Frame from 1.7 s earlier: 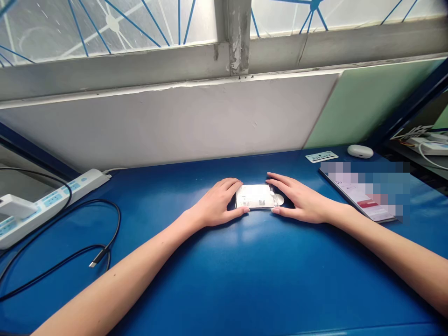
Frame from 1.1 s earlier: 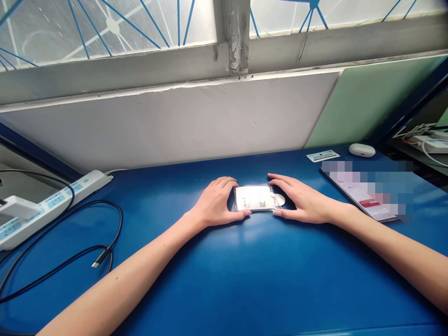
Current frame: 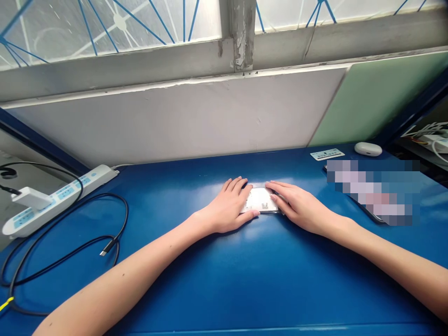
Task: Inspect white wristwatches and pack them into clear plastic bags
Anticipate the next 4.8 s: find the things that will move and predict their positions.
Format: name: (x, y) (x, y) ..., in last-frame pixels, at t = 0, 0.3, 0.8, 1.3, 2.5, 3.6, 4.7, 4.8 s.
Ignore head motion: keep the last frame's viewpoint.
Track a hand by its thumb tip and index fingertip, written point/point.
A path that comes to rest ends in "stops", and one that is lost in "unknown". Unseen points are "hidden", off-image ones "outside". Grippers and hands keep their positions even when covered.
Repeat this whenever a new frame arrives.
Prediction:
right hand: (273, 197)/(264, 186) (277, 197)/(260, 183) (279, 195)/(261, 186) (279, 196)/(272, 194) (274, 207)/(270, 200) (277, 201)/(273, 197) stops

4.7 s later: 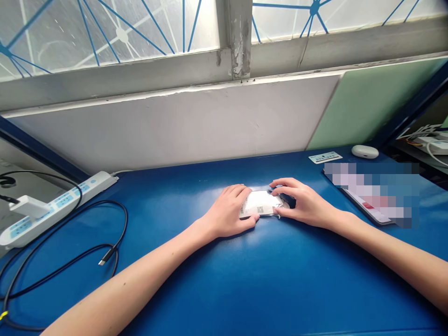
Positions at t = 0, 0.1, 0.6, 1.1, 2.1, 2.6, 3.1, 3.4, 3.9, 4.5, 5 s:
white wristwatch: hidden hidden (281, 197) (281, 195) (287, 179) (281, 184) (284, 189) (280, 193) (282, 188) (255, 157) (250, 163)
left hand: (256, 218)/(256, 198) (256, 217)/(256, 198) (256, 216)/(256, 199) (257, 217)/(255, 200) (251, 210)/(251, 196) (254, 215)/(254, 192) (258, 215)/(257, 184) (270, 225)/(278, 203) (257, 198)/(263, 198) (266, 181)/(276, 195) (260, 183)/(268, 190)
right hand: (275, 208)/(272, 199) (276, 208)/(273, 200) (282, 205)/(285, 198) (278, 205)/(270, 199) (287, 182)/(287, 177) (282, 190)/(279, 184) (280, 193)/(276, 188) (280, 200)/(271, 196) (276, 192)/(274, 187) (248, 147)/(233, 157) (247, 155)/(235, 162)

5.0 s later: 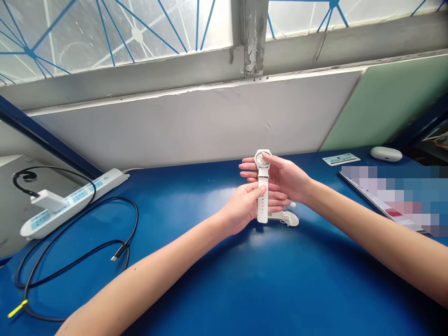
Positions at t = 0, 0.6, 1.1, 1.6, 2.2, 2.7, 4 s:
left hand: (273, 183)/(282, 191) (278, 187)/(285, 197) (279, 188)/(285, 201) (278, 188)/(284, 205) (277, 190)/(279, 191) (283, 190)/(295, 205) (287, 190)/(285, 188)
right hand: (260, 154)/(247, 161) (260, 156)/(243, 164) (263, 153)/(246, 161) (266, 151)/(248, 158) (263, 145)/(254, 157) (257, 158)/(245, 164) (249, 174)/(251, 164)

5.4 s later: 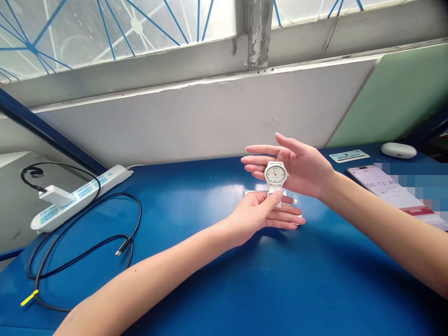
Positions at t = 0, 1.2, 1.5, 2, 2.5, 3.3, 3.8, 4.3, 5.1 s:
clear plastic bag with white label: (276, 209) (276, 209) (276, 209) (276, 209) (276, 209) (276, 209) (277, 203) (276, 203) (274, 197)
white wristwatch: (276, 175) (268, 175) (267, 174) (266, 175) (265, 164) (284, 197) (289, 187) (293, 187) (301, 188)
left hand: (290, 188)/(297, 203) (279, 183)/(291, 203) (277, 181)/(290, 203) (277, 183)/(288, 203) (274, 176)/(276, 190) (266, 200)/(271, 192) (273, 211)/(269, 195) (276, 216)/(268, 194) (273, 209)/(263, 194)
right hand: (274, 134)/(249, 150) (275, 136)/(245, 159) (286, 133)/(246, 158) (282, 134)/(245, 160) (274, 142)/(255, 154) (294, 207)/(282, 194) (303, 192)/(293, 183) (303, 192)/(296, 185) (313, 190)/(305, 186)

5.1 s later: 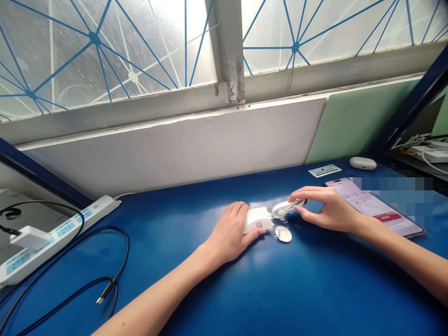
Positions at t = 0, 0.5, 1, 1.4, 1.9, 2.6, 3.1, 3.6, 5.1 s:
white wristwatch: (287, 207) (279, 216) (275, 217) (274, 218) hidden hidden hidden hidden hidden
left hand: (264, 230)/(253, 215) (265, 230)/(254, 216) (265, 230)/(254, 216) (265, 231)/(255, 216) (266, 231)/(256, 217) (268, 236)/(255, 207) (267, 235)/(254, 208) (268, 237)/(256, 208) (269, 239)/(257, 209)
right hand: (297, 208)/(290, 205) (285, 224)/(274, 216) (283, 222)/(274, 220) (287, 216)/(279, 218) (286, 220)/(270, 209) (287, 209)/(278, 204) (284, 225)/(272, 215) (281, 232)/(268, 221) (279, 238)/(263, 220)

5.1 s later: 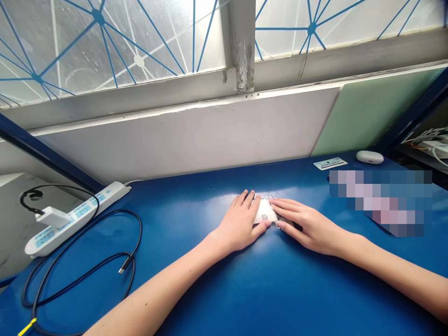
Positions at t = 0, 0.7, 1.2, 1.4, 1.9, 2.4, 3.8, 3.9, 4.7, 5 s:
clear plastic bag with white label: (265, 211) (266, 212) (271, 197) (271, 200) (267, 213) (266, 211) (265, 211) (265, 211) (263, 210) (260, 205)
white wristwatch: hidden hidden (275, 194) (276, 194) (265, 209) (264, 207) (264, 207) (265, 208) (262, 206) (259, 203)
left hand: (272, 224)/(261, 197) (272, 226)/(266, 204) (267, 220)/(266, 194) (269, 229)/(257, 183) (275, 236)/(262, 194) (264, 239)/(260, 196) (260, 237)/(258, 195) (260, 237)/(257, 195) (259, 233)/(252, 193) (250, 217)/(250, 193)
right hand: (281, 224)/(267, 208) (285, 213)/(270, 202) (291, 192)/(288, 193) (285, 186)/(282, 189) (271, 195)/(265, 191) (276, 230)/(264, 191) (280, 228)/(268, 188) (279, 228)/(268, 188) (278, 225)/(267, 189) (279, 207)/(270, 189)

